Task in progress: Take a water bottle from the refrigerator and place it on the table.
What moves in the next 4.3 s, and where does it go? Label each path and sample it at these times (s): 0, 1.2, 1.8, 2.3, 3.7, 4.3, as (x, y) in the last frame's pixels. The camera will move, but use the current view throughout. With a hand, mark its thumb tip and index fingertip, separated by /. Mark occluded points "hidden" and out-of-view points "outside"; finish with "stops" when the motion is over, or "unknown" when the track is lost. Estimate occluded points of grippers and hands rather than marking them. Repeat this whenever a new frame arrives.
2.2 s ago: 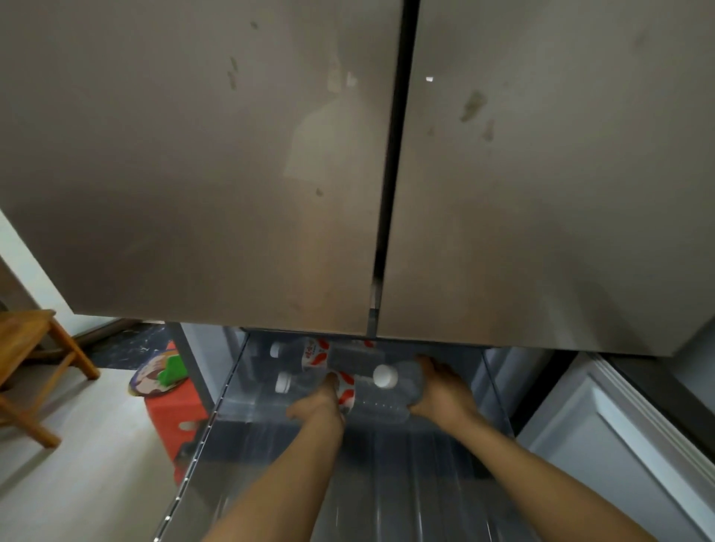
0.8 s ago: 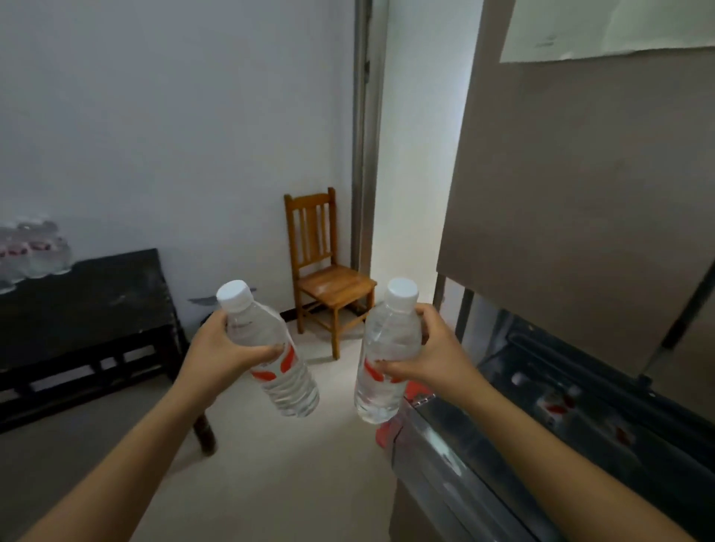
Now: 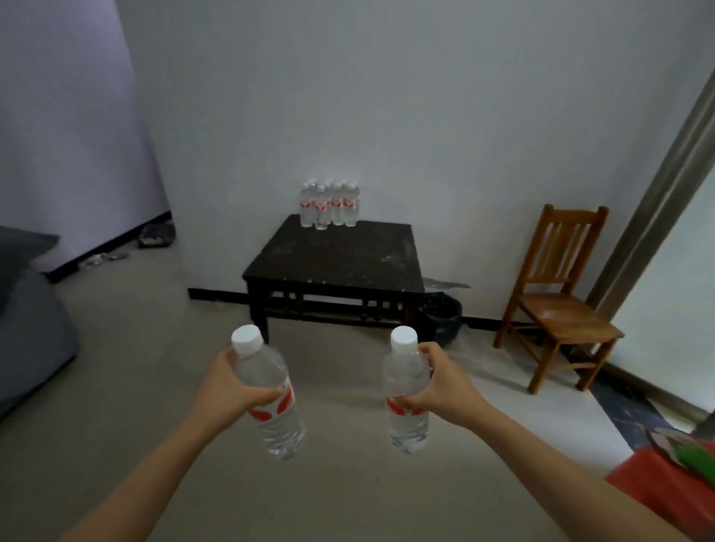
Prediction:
clear water bottle with red label: (269, 394) outside outside (60, 236) (262, 203) (315, 208)
clear water bottle with red label: (407, 391) (140, 286) (81, 244) (129, 229) (272, 204) (320, 210)
left hand: (286, 396)/(265, 357) outside outside (52, 215)/(56, 218) (258, 192)/(260, 189) (313, 197)/(318, 191)
right hand: (392, 401)/(407, 354) (128, 291)/(140, 266) (70, 247)/(88, 229) (120, 231)/(135, 216) (270, 203)/(287, 200) (317, 209)/(333, 208)

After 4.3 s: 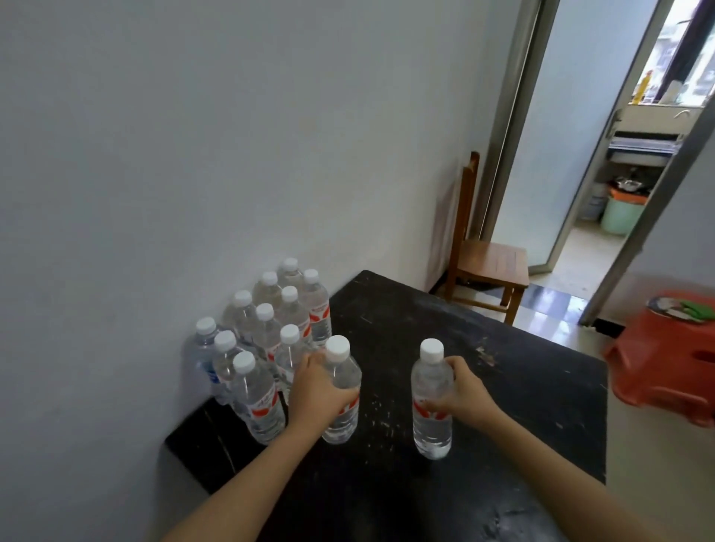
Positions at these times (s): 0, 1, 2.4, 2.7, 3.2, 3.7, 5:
clear water bottle with red label: (340, 393) (324, 337) (315, 346) (311, 343) (311, 343) (311, 343) hidden
clear water bottle with red label: (432, 400) (361, 336) (331, 319) (331, 319) (331, 319) (331, 319) hidden
left hand: (359, 382)/(335, 353) (328, 313)/(305, 287) (313, 310)/(311, 310) (316, 307)/(316, 300) (303, 355)/(309, 341) (286, 464)/(312, 425) unknown
right hand: (418, 403)/(435, 364) (349, 344)/(367, 316) (339, 324)/(351, 292) (373, 354)/(378, 322) (420, 417)/(431, 376) outside unknown

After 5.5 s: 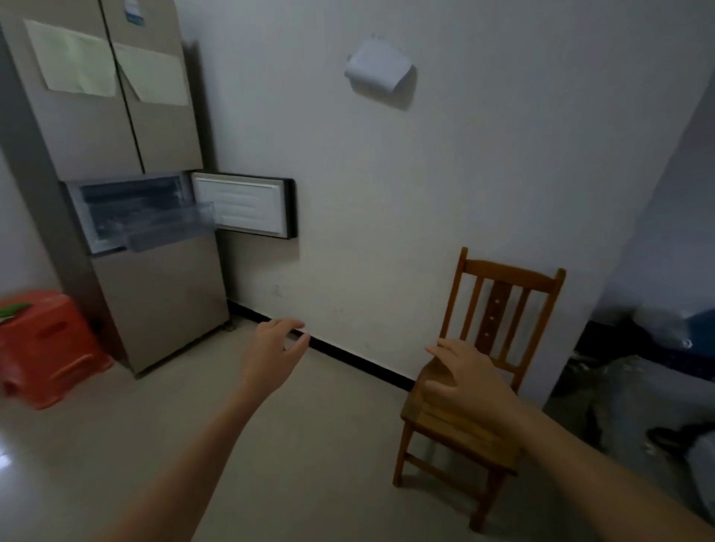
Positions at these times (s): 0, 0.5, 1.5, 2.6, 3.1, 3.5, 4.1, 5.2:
left hand: (303, 333)/(298, 321) (351, 275)/(345, 267) (243, 232)/(235, 229) (208, 220)/(201, 220) (162, 215)/(156, 213) (151, 214)/(145, 217) (133, 205)/(128, 204) (124, 206)/(122, 209)
right hand: (421, 376)/(422, 337) (438, 294)/(434, 275) (310, 235)/(305, 228) (253, 214)/(246, 207) (206, 210)/(199, 204) (189, 203)/(185, 197) (164, 201)/(157, 197) (139, 221)/(133, 216)

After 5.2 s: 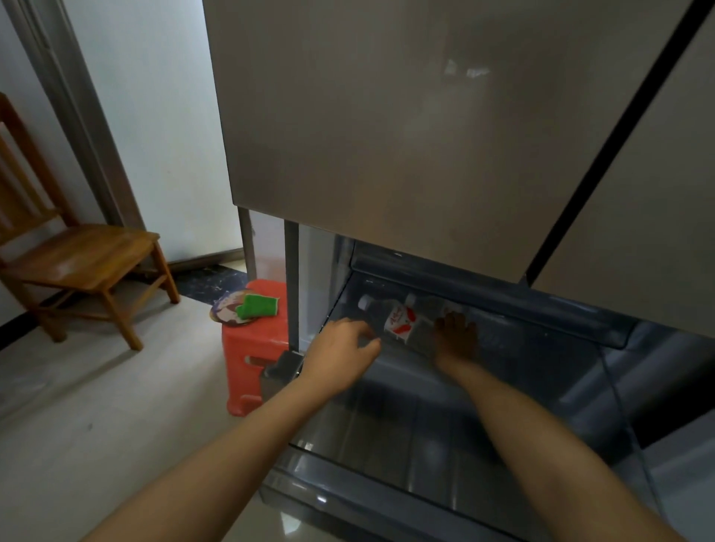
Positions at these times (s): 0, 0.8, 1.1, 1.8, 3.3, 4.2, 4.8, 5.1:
clear water bottle with red label: (404, 324) (380, 380) (352, 385) (355, 372) hidden hidden hidden hidden
clear water bottle with red label: (452, 313) (466, 391) (442, 408) (477, 381) outside hidden hidden hidden
left hand: (377, 333)/(374, 330) (379, 359)/(347, 335) (364, 371)/(323, 331) (366, 355)/(329, 312) unknown
right hand: (438, 339)/(441, 314) (406, 414)/(420, 357) (433, 431)/(432, 361) (453, 400)/(474, 327) outside unknown

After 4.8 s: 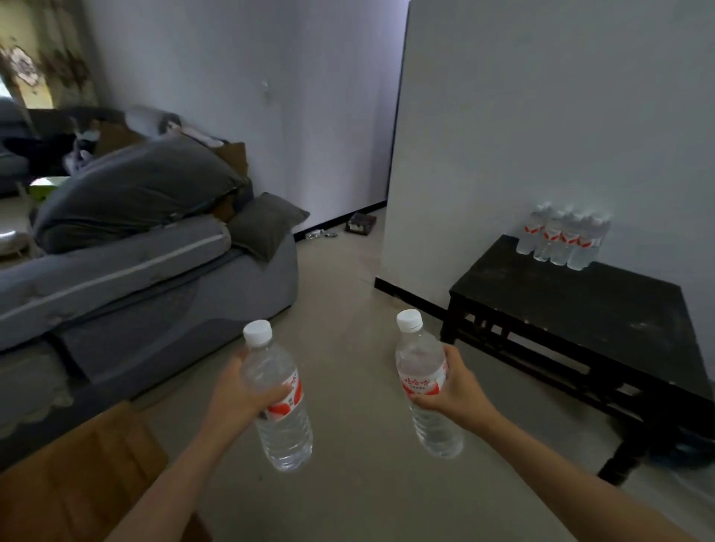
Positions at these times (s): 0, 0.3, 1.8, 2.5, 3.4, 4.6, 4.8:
clear water bottle with red label: (278, 398) (228, 318) (329, 222) (398, 203) (506, 231) (528, 239) (528, 239)
clear water bottle with red label: (428, 386) (349, 307) (382, 229) (431, 212) (528, 226) (548, 239) (548, 238)
left hand: (298, 391)/(273, 357) (243, 304)/(217, 288) (335, 209)/(332, 209) (400, 192)/(405, 191) (511, 224)/(513, 217) (530, 234)/(536, 223) (521, 234)/(528, 225)
right hand: (406, 396)/(425, 346) (333, 319)/(350, 284) (374, 234)/(392, 222) (424, 217)/(444, 215) (521, 235)/(540, 229) (541, 247)/(559, 246) (538, 253)/(558, 254)

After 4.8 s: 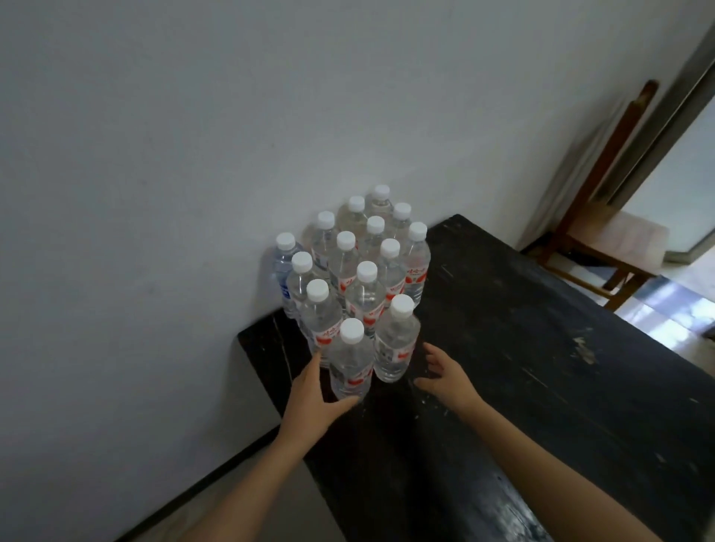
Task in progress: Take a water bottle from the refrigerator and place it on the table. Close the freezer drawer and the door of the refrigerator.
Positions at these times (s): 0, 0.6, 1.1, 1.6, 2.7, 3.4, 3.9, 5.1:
left hand: (361, 394)/(327, 342) (301, 380)/(303, 348) (253, 408)/(272, 374) outside unknown
right hand: (413, 383)/(423, 342) (408, 418)/(427, 387) outside/(394, 518) outside unknown

